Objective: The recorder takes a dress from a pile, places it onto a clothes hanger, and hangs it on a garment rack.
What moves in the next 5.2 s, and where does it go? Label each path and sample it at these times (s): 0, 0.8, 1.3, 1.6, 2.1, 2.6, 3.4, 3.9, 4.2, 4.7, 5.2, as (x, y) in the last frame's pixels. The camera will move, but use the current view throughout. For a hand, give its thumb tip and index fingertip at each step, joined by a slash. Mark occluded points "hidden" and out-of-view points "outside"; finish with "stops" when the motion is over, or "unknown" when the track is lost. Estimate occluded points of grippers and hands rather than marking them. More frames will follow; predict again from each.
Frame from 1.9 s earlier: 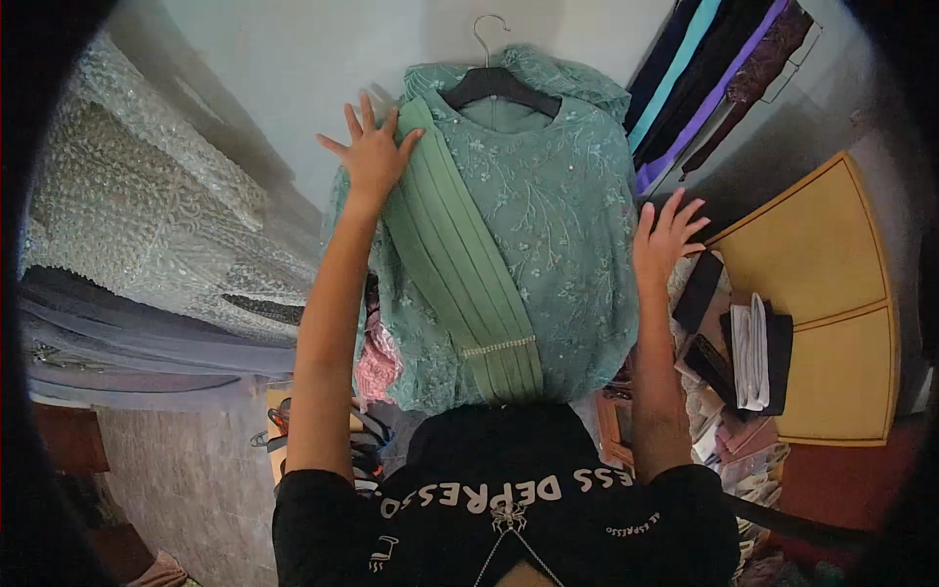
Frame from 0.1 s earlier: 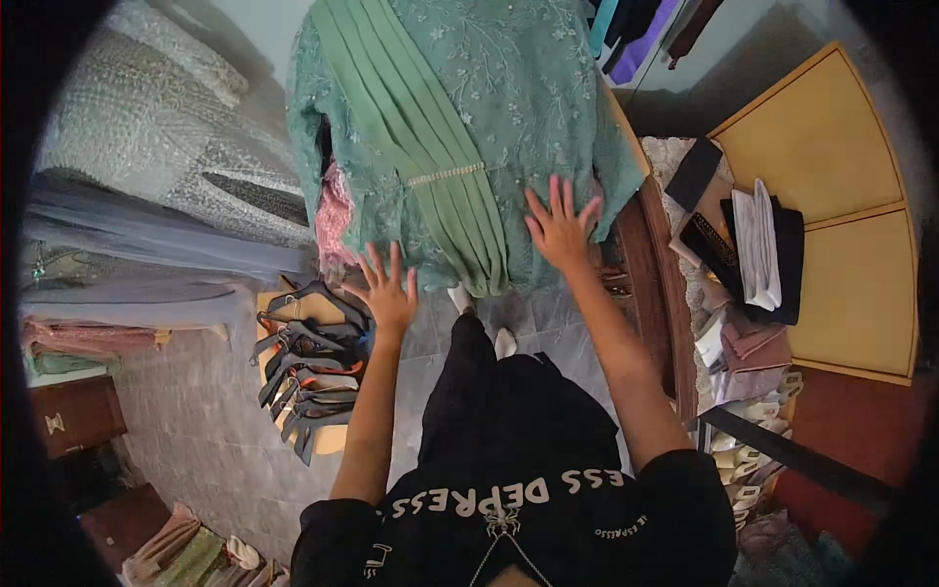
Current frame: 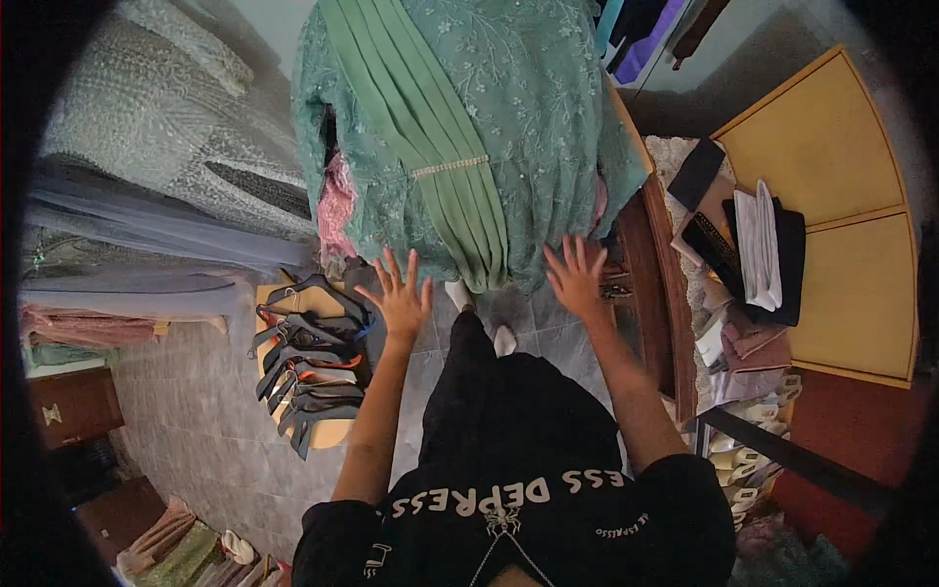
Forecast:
right hand: (548, 269)/(545, 245) (537, 284)/(517, 268) (378, 116)/(355, 89) (391, 220)/(370, 194) (467, 289)/(439, 284) (497, 316)/(479, 300) (528, 320)/(520, 299) (511, 237)/(525, 208) (552, 307)/(575, 292) (586, 205)/(613, 188) (616, 131)/(639, 129)

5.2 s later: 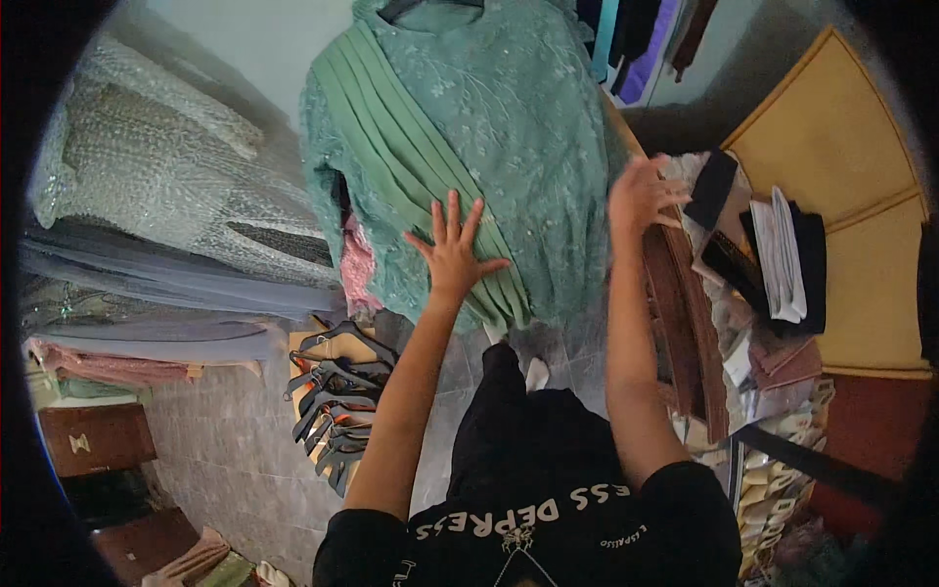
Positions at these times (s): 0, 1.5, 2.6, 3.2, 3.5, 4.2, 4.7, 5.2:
green embroidered dress with pleated sash: (462, 161) (455, 139) (454, 116) (421, 111) (440, 176) (577, 475) outside hidden
black clothes hanger with metal hook: (428, 3) outside outside outside outside hidden hidden hidden
left hand: (511, 265)/(477, 199) (342, 86)/(317, 64) (351, 2)/outside outside outside unknown
right hand: (614, 162)/(638, 154) (525, 58)/(529, 27) (588, 10)/outside (618, 17)/outside (670, 54)/(720, 19) unknown

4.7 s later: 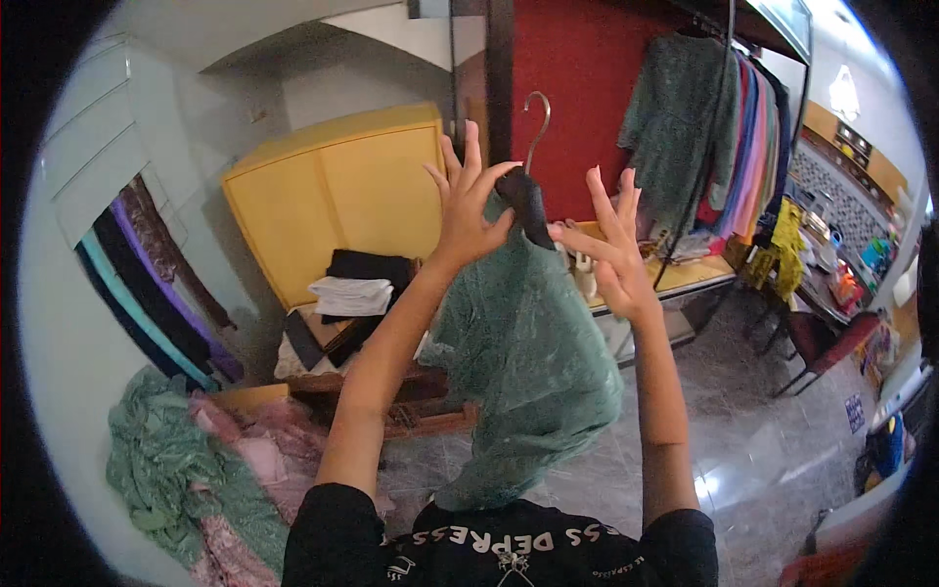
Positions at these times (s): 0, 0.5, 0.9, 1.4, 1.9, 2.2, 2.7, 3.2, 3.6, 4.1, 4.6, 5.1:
green embroidered dress with pleated sash: (521, 360) (633, 256) (659, 180) (663, 174) (679, 129) (677, 118) (675, 114) (677, 115) (675, 130) stops
black clothes hanger with metal hook: (522, 194) (647, 126) (666, 75) (668, 58) (680, 26) (678, 14) (677, 15) (683, 22) hidden hidden hidden hidden
left hand: (509, 208)/(514, 166) (631, 141)/(634, 106) (653, 87)/(650, 63) (639, 82)/(624, 59) (653, 58)/(640, 39) unknown
right hand: (582, 264)/(550, 230) (691, 248)/(707, 178) (722, 147)/(736, 128) (717, 103)/(730, 93) (713, 52)/(722, 45) (702, 23)/(708, 15) (698, 21)/(704, 15) (708, 46)/(710, 31) (685, 153)/(691, 133) (659, 91)/(657, 69) (654, 144)/(646, 126) (642, 152)/(646, 132)

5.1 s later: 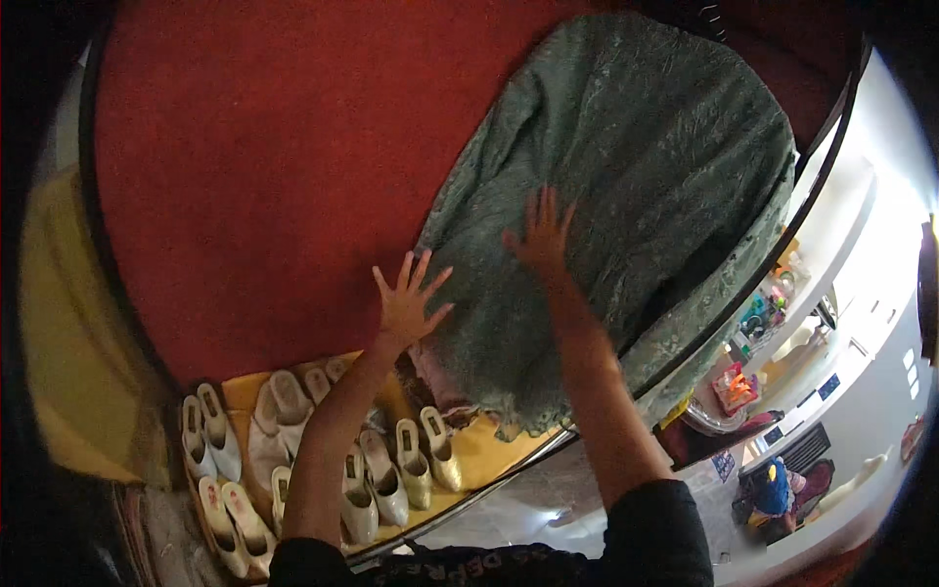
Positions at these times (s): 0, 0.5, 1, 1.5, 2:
left hand: (443, 307)/(442, 270) (387, 423)/(371, 382) outside unknown
right hand: (497, 237)/(512, 201) (408, 437)/(410, 397) outside/(288, 560) outside unknown

